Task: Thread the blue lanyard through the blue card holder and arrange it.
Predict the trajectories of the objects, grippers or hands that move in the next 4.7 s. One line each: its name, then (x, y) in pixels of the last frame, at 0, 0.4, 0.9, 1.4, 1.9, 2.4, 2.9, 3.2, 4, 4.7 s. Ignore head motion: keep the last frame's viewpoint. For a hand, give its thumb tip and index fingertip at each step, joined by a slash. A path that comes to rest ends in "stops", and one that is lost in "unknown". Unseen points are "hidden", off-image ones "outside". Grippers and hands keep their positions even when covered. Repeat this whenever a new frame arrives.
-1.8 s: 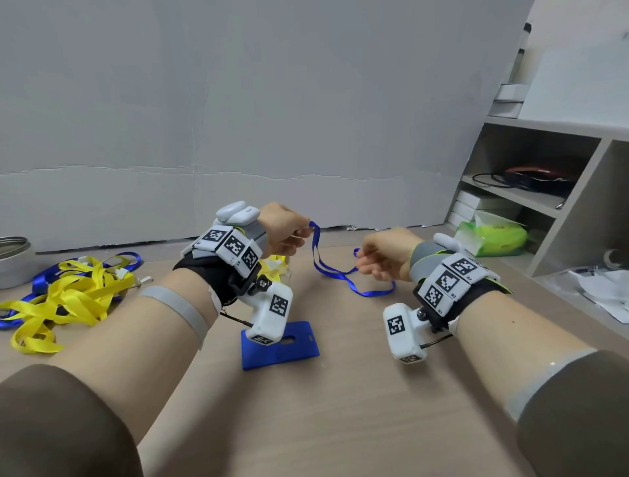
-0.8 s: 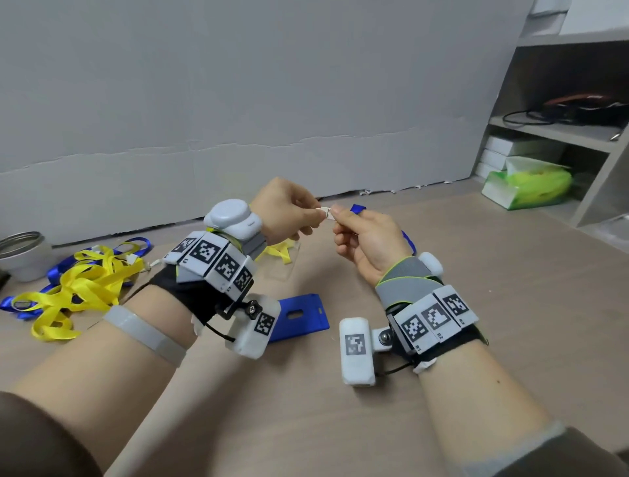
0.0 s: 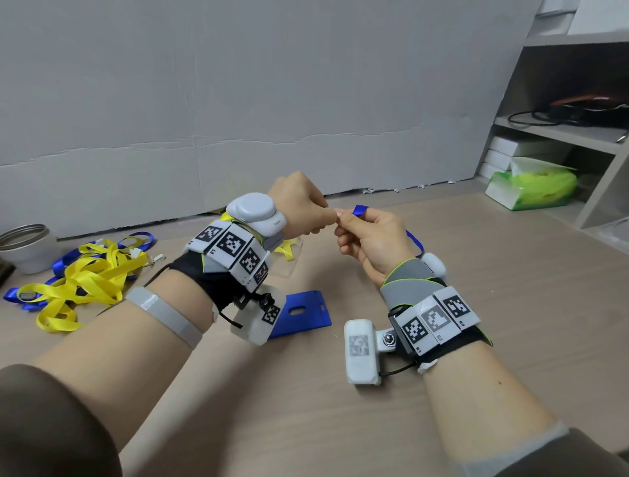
blue lanyard: (362, 211) (366, 210) (374, 216) (378, 218) (375, 219) (372, 221) stops
blue card holder: (298, 314) (298, 314) (298, 314) (290, 315) (295, 274) (310, 235) (308, 233) (310, 234) (307, 234) (309, 240)
left hand: (332, 212)/(327, 221) (315, 207)/(325, 219) (324, 216)/(342, 223) (320, 319)/(316, 282) (311, 285)/(314, 243) (308, 259)/(321, 214) (306, 256)/(319, 210) (307, 258)/(321, 211) (303, 255)/(321, 211) (302, 259)/(326, 220)
right hand: (338, 213)/(334, 219) (341, 213)/(341, 219) (337, 215)/(340, 225) (342, 228)/(346, 233) (337, 230)/(346, 235) (330, 239)/(334, 240) (331, 234)/(340, 239) (330, 233)/(331, 239) (328, 232)/(326, 234) (324, 230)/(328, 238)

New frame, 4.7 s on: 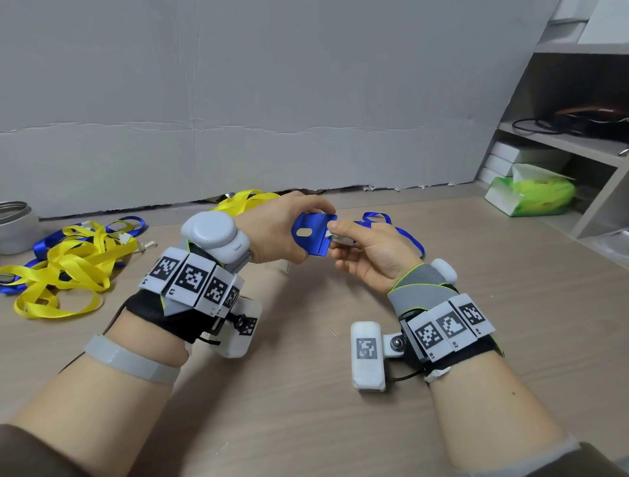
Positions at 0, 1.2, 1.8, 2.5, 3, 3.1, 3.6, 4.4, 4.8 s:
blue lanyard: (376, 218) (374, 218) (335, 244) (359, 243) (366, 248) (362, 252) (353, 258) (351, 247) (320, 250)
blue card holder: (311, 234) (305, 238) (296, 217) (279, 208) (287, 228) (289, 219) (292, 207) (301, 219) (291, 175)
left hand: (304, 254)/(331, 214) (312, 250)/(323, 206) (319, 236)/(312, 190) (289, 186)/(299, 197) (295, 223)/(312, 172) (300, 217)/(313, 172) (297, 197)/(297, 183) (301, 211)/(295, 212) (278, 173)/(286, 173)
right hand: (329, 225)/(332, 234) (337, 224)/(336, 229) (360, 214)/(362, 217) (328, 186)/(322, 196) (332, 192)/(330, 201) (327, 199)/(325, 212) (312, 208)/(321, 224) (313, 201)/(317, 218) (311, 221)/(294, 226)

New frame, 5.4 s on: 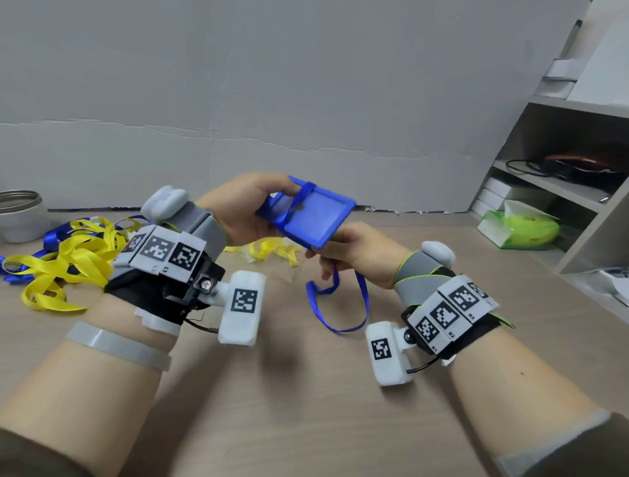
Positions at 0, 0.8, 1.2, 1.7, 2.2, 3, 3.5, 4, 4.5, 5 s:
blue lanyard: (332, 285) (342, 236) (305, 229) (290, 217) (299, 236) (320, 205) (322, 218) (310, 201) (318, 203) (317, 216)
blue card holder: (309, 212) (297, 239) (292, 192) (298, 199) (301, 245) (309, 209) (308, 223) (304, 217) (311, 219) (310, 234)
left hand: (302, 195)/(313, 195) (292, 221)/(305, 217) (280, 188)/(287, 187) (282, 190)/(292, 184) (295, 226)/(309, 226) (306, 189)/(314, 184) (310, 203)/(318, 201) (306, 193)/(308, 203) (312, 195)/(316, 200) (315, 208)/(316, 217)
right hand: (316, 245)/(311, 258) (324, 201)/(315, 212) (299, 210)/(289, 225) (304, 238)/(300, 249) (324, 218)/(315, 231) (335, 207)/(337, 214) (342, 202)/(350, 177) (320, 203)/(312, 200) (325, 211)/(318, 208) (308, 223)/(326, 234)

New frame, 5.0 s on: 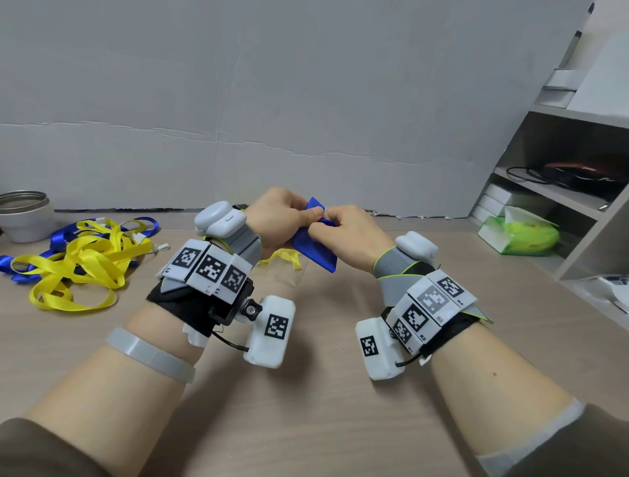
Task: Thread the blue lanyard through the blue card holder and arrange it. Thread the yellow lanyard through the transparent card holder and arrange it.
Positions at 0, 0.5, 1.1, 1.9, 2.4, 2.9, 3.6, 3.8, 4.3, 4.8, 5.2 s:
blue lanyard: (322, 220) (315, 203) (312, 201) (328, 217) (386, 253) (389, 260) (389, 260) (389, 260) (389, 260) (389, 260) hidden
blue card holder: (314, 238) (310, 215) (301, 206) (332, 225) (392, 262) (386, 276) stops
yellow lanyard: hidden hidden hidden (308, 225) (308, 225) (325, 254) (269, 244) (271, 253) (302, 261) (334, 219) (256, 243)
transparent card holder: hidden hidden hidden hidden hidden (310, 239) (283, 208) (282, 205) (268, 212) (272, 225) (280, 226)
left hand: (320, 212)/(321, 221) (302, 202)/(303, 204) (291, 194)/(290, 191) (304, 195)/(300, 203) unknown
right hand: (313, 226)/(331, 238) (331, 208)/(328, 210) (335, 220)/(338, 222) (343, 231)/(347, 244) (400, 265)/(409, 268) (404, 251)/(409, 253) (293, 220)/(296, 231) (294, 212)/(294, 226) (336, 217)/(333, 222) (375, 216)/(369, 197) (294, 255)/(287, 210)

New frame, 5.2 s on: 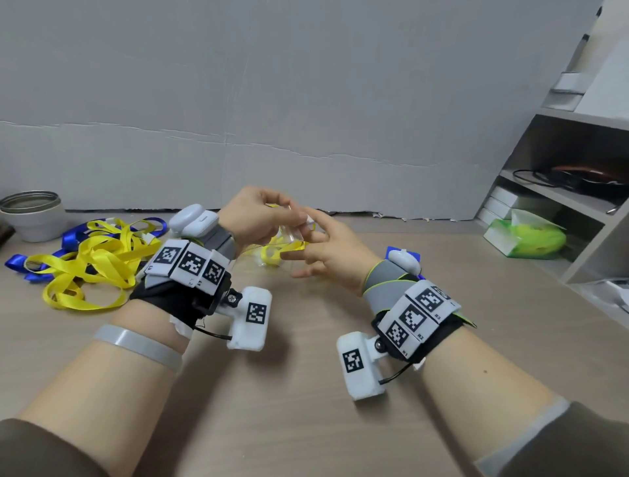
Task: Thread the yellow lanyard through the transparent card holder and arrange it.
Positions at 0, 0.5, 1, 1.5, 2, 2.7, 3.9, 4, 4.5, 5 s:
yellow lanyard: (285, 246) (318, 211) (314, 241) (311, 246) (336, 261) (329, 260) (274, 254) (277, 254) (297, 244) (296, 228)
transparent card holder: (290, 228) (268, 247) (264, 245) (292, 234) (298, 225) (286, 229) (291, 192) (296, 196) (304, 235) (302, 258)
left hand: (302, 216)/(299, 217) (270, 224)/(274, 232) (271, 219)/(268, 225) (296, 224)/(301, 218) (298, 233)/(305, 213) (301, 236)/(299, 233) (277, 191)/(279, 190) (282, 194)/(285, 193) (296, 222)/(300, 219) (293, 234)/(291, 231)
right hand: (303, 257)/(296, 212) (351, 224)/(358, 185) (375, 235)/(375, 237) (311, 237)/(295, 218) (306, 226)/(307, 237) (306, 237)/(312, 247) (285, 239)/(280, 247) (290, 241)/(283, 248) (311, 235)/(310, 243) (317, 215)/(317, 216)

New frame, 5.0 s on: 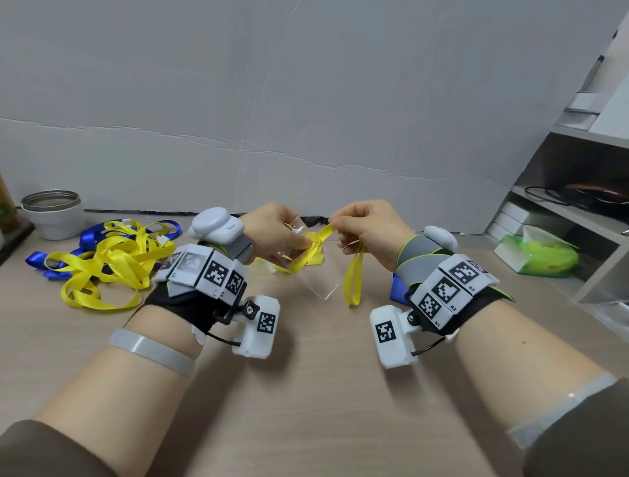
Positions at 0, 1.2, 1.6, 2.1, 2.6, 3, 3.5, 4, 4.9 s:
yellow lanyard: (332, 241) (312, 236) (312, 248) (314, 247) (327, 221) (331, 218) (333, 216) (320, 208) (325, 225)
transparent card holder: (314, 266) (308, 200) (317, 258) (319, 251) (317, 211) (319, 221) (319, 214) (315, 208) (313, 217)
left hand: (307, 242)/(305, 239) (295, 197)/(296, 195) (311, 239)/(315, 240) (319, 226)/(311, 215) (316, 213)/(322, 222) (317, 217)/(319, 224) (323, 214)/(330, 222) (326, 220)/(329, 224) (318, 218)/(328, 225)
right hand: (331, 224)/(332, 225) (304, 238)/(309, 235) (328, 249)/(327, 248) (328, 236)/(329, 238) (338, 223)/(338, 223) (335, 206)/(337, 203) (325, 196)/(335, 192) (321, 206)/(322, 206) (327, 223)/(318, 223)

